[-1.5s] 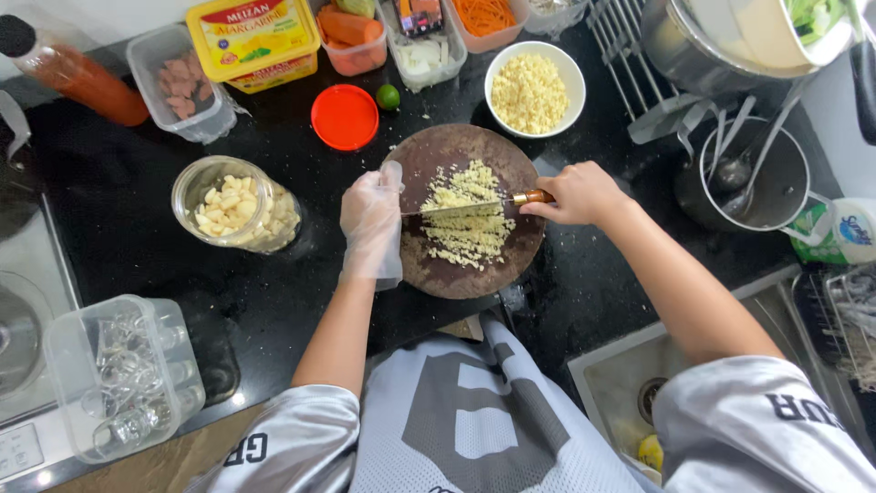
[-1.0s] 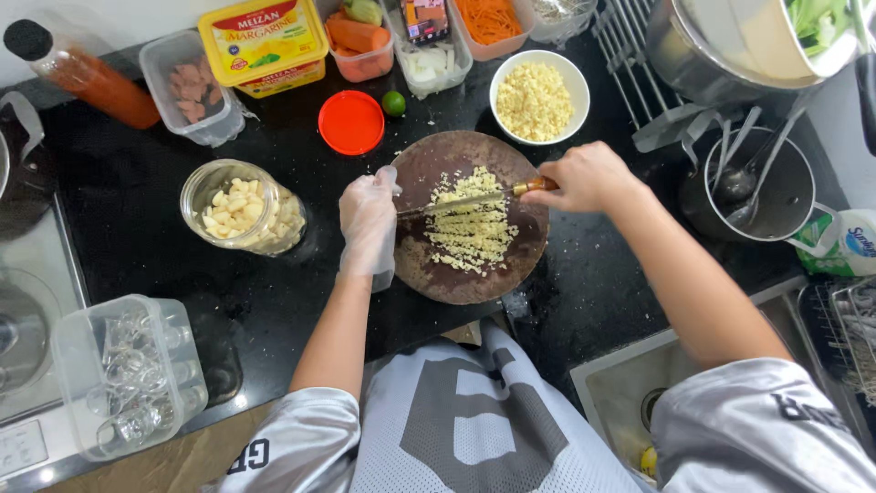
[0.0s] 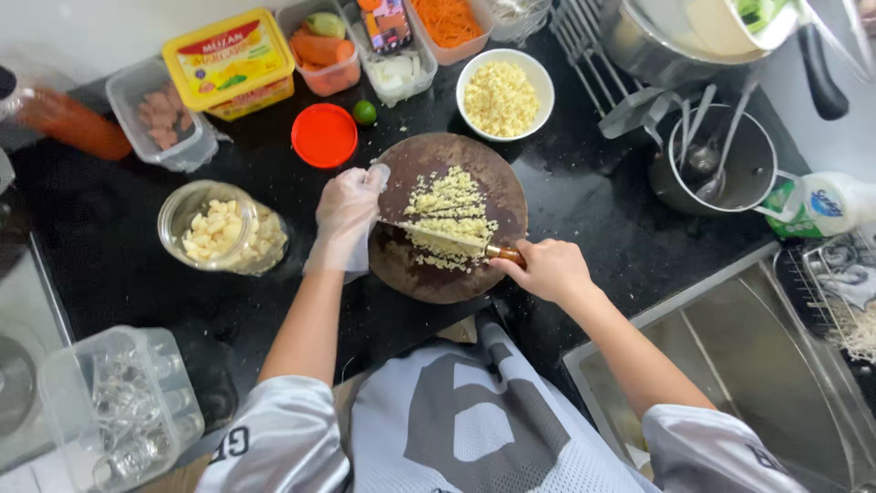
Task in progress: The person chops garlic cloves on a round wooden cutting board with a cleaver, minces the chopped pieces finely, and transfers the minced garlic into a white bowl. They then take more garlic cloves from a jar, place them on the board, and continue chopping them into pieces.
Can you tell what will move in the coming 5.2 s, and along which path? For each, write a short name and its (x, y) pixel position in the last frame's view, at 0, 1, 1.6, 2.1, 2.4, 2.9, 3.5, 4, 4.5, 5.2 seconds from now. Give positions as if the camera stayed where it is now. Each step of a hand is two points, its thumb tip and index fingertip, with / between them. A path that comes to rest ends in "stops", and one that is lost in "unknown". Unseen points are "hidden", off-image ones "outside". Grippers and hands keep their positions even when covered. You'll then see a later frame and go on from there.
cleaver with wooden handle: (456, 240) (483, 209) (488, 243) (443, 247) (443, 253) (517, 300) (512, 236) (505, 243) (487, 257) (446, 264)
pile of minced garlic: (449, 219) (438, 213) (449, 228) (459, 232) (459, 232) (459, 232) (459, 232) (447, 242) (457, 249) (445, 237)
left hand: (378, 172)/(376, 178) (489, 283)/(498, 232) (471, 230)/(448, 179) (453, 262)/(468, 218) (454, 284)/(480, 241) (439, 270)/(451, 217) (404, 199)/(403, 181) (410, 192)/(415, 172) (442, 230)/(442, 202) (419, 215)/(423, 188)
right hand: (493, 263)/(522, 259) (512, 269)/(496, 306) (516, 301)/(504, 338) (477, 303)/(505, 310) (479, 307)/(508, 313) (565, 370)/(595, 374) (544, 297)/(559, 294) (547, 300)/(538, 311) (515, 316)/(500, 338) (463, 321)/(447, 344)

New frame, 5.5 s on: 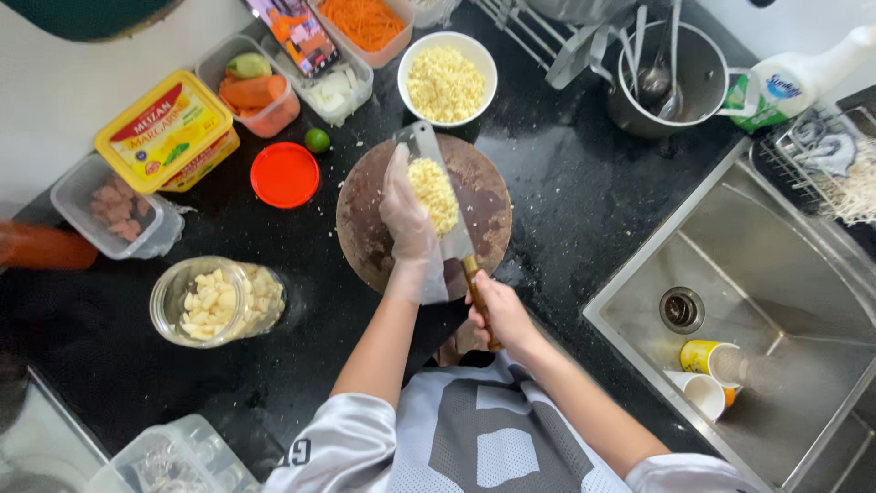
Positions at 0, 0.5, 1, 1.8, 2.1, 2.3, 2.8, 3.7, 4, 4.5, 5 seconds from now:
cleaver with wooden handle: (452, 226) (477, 105) (472, 108) (502, 106) (510, 105) (510, 107) (504, 110) (515, 201) (506, 194) (471, 148) (509, 137)
pile of minced garlic: (434, 194) (460, 45) (458, 34) hidden hidden hidden hidden hidden hidden hidden hidden
left hand: (404, 173)/(400, 144) (436, 22)/outside (486, 44)/(445, 1) (475, 77)/(466, 56) (474, 73)/(463, 43) (475, 79)/(466, 54) (468, 46)/(451, 23) (432, 22)/(434, 40) (349, 35)/(405, 32) (374, 13)/(445, 20) (422, 25)/(424, 28)
right hand: (482, 273)/(471, 301) (490, 139)/(479, 173) (477, 145)/(469, 177) (516, 161)/(506, 192) (524, 162)/(513, 193) (525, 165)/(513, 195) (524, 165)/(511, 195) (550, 263)/(544, 280) (539, 265)/(531, 278) (508, 207)/(505, 230) (532, 194)/(523, 219)

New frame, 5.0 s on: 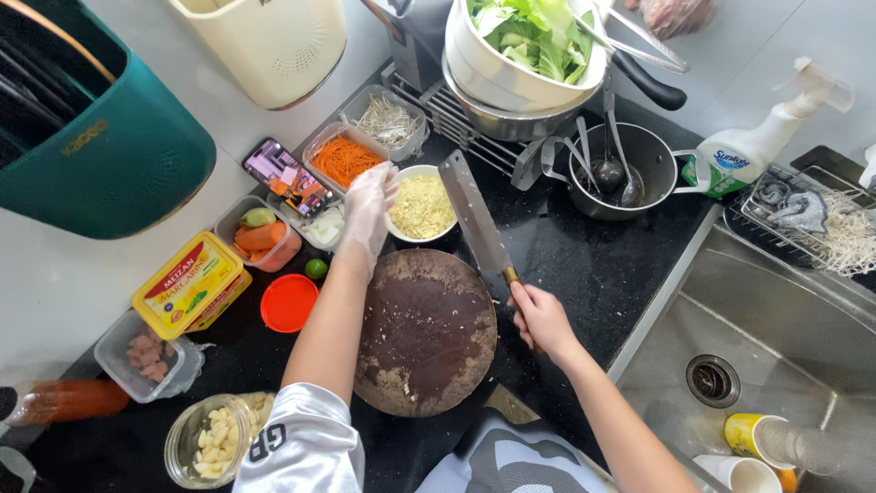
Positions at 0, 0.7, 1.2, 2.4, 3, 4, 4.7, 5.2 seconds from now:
cleaver with wooden handle: (485, 236) (552, 277) (549, 288) (567, 319) (564, 321) (569, 317) (559, 288) (471, 273)
left hand: (391, 161)/(396, 159) (424, 212)/(425, 194) (431, 200)/(427, 199) (403, 217)/(407, 207) (424, 200)/(416, 195) (413, 189)/(410, 185) (410, 195)/(403, 181) (321, 291)/(321, 278)
right hand: (515, 285)/(512, 308) (582, 338)/(569, 360) (582, 350)/(568, 371) (599, 382)/(584, 400) (594, 384)/(581, 404) (599, 381)/(586, 399) (589, 340)/(576, 358) (517, 313)/(513, 333)

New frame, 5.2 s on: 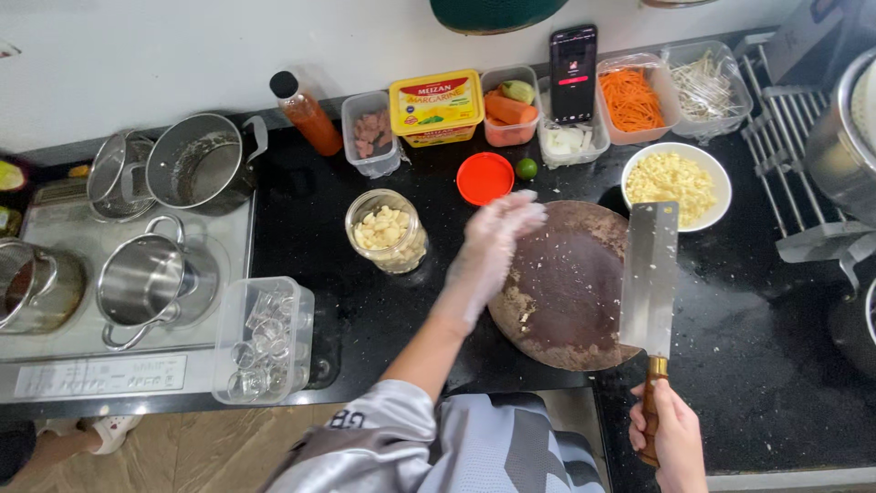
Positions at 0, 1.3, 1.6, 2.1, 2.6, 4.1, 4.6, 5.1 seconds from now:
cleaver with wooden handle: (649, 310) (633, 311) (625, 317) (611, 317) (623, 332) (643, 336) (646, 341) (655, 336)
left hand: (525, 211)/(530, 200) (526, 253)/(533, 245) (518, 257)/(524, 247) (500, 263)/(503, 254) (515, 270)/(517, 261) (382, 257)/(393, 244) (383, 255)/(401, 249) (376, 251)/(383, 246)
right hand: (661, 383)/(636, 393) (645, 381)/(620, 393) (634, 383)/(611, 396) (619, 391)/(598, 405) (629, 405)/(606, 420) (647, 407)/(620, 417) (647, 414)/(620, 421) (657, 409)/(631, 417)

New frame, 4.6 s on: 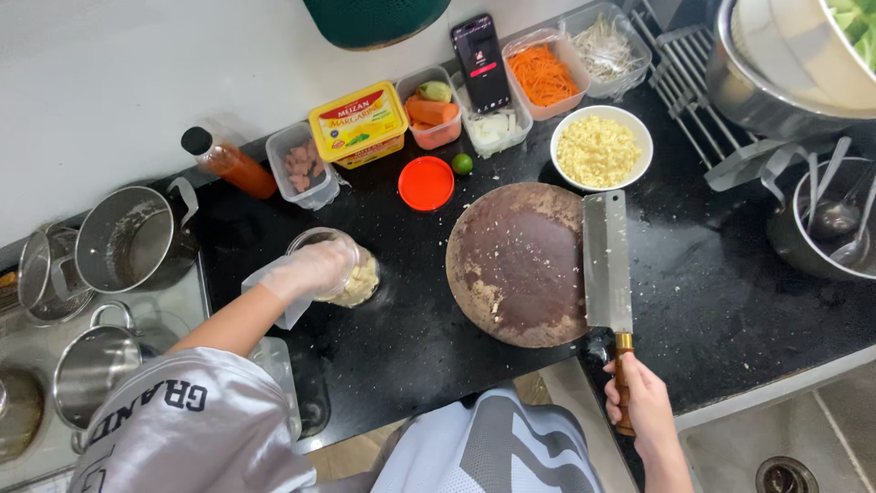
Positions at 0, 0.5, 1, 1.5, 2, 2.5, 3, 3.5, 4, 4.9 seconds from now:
cleaver with wooden handle: (610, 290) (617, 284) (598, 276) (589, 274) (568, 290) (586, 278) (591, 272) (602, 278) (617, 288) (603, 268)
handful of peeled garlic cloves: hidden hidden (315, 267) (521, 255) (531, 256) (522, 256) stops
left hand: (344, 276)/(360, 265) (337, 274)/(343, 267) (314, 269)/(329, 260) (516, 251)/(520, 251) (536, 269)/(534, 221) (419, 208)/(415, 186) (328, 287)/(342, 269) (334, 291)/(341, 270) (345, 303)/(349, 297) (298, 300)/(307, 282)
right hand: (628, 357)/(607, 371) (635, 350)/(615, 365) (619, 339)/(601, 356) (613, 346)/(594, 363) (589, 359)/(579, 376) (608, 347)/(594, 364) (615, 338)/(599, 355) (619, 347)/(600, 363) (626, 357)/(606, 371) (620, 333)/(603, 349)

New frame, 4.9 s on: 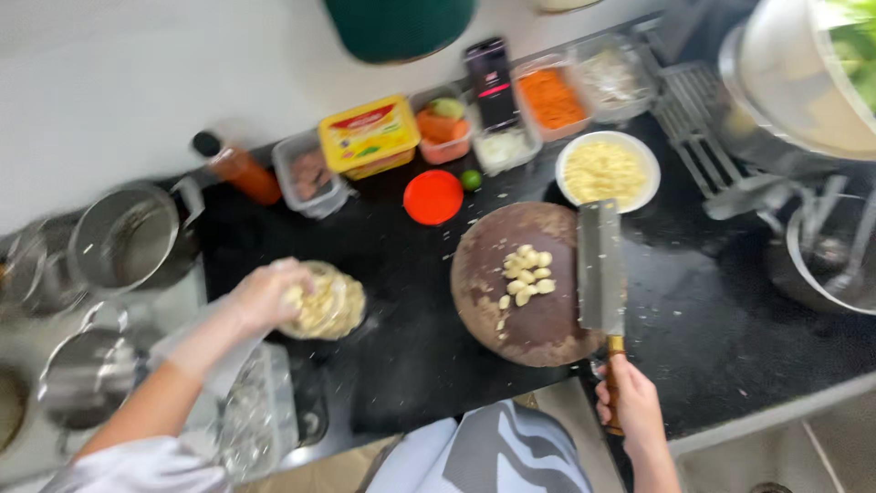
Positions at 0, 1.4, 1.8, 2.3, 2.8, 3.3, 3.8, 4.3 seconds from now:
cleaver with wooden handle: (604, 293) (571, 305) (572, 306) (577, 310) (580, 310) (580, 309) (580, 304) (586, 302)
handful of peeled garlic cloves: (527, 274) (533, 284) (523, 288) (540, 295) (530, 293) (543, 290) (550, 285) (539, 292)
handful of peeled garlic cloves: (296, 293) (526, 271) (510, 267) (537, 276) (530, 276) (541, 275) (548, 273) (535, 277)
left hand: (296, 311)/(307, 293) (539, 300)/(535, 251) (502, 280)/(492, 243) (557, 281)/(548, 244) (513, 347)/(502, 260) (548, 331)/(533, 245) (565, 312)/(540, 245) (517, 262)/(505, 229)
right hand: (619, 358)/(601, 374) (582, 373)/(581, 390) (585, 376)/(583, 392) (591, 380)/(588, 396) (594, 379)/(590, 393) (596, 378)/(596, 393) (595, 376)/(605, 386) (598, 380)/(616, 377)

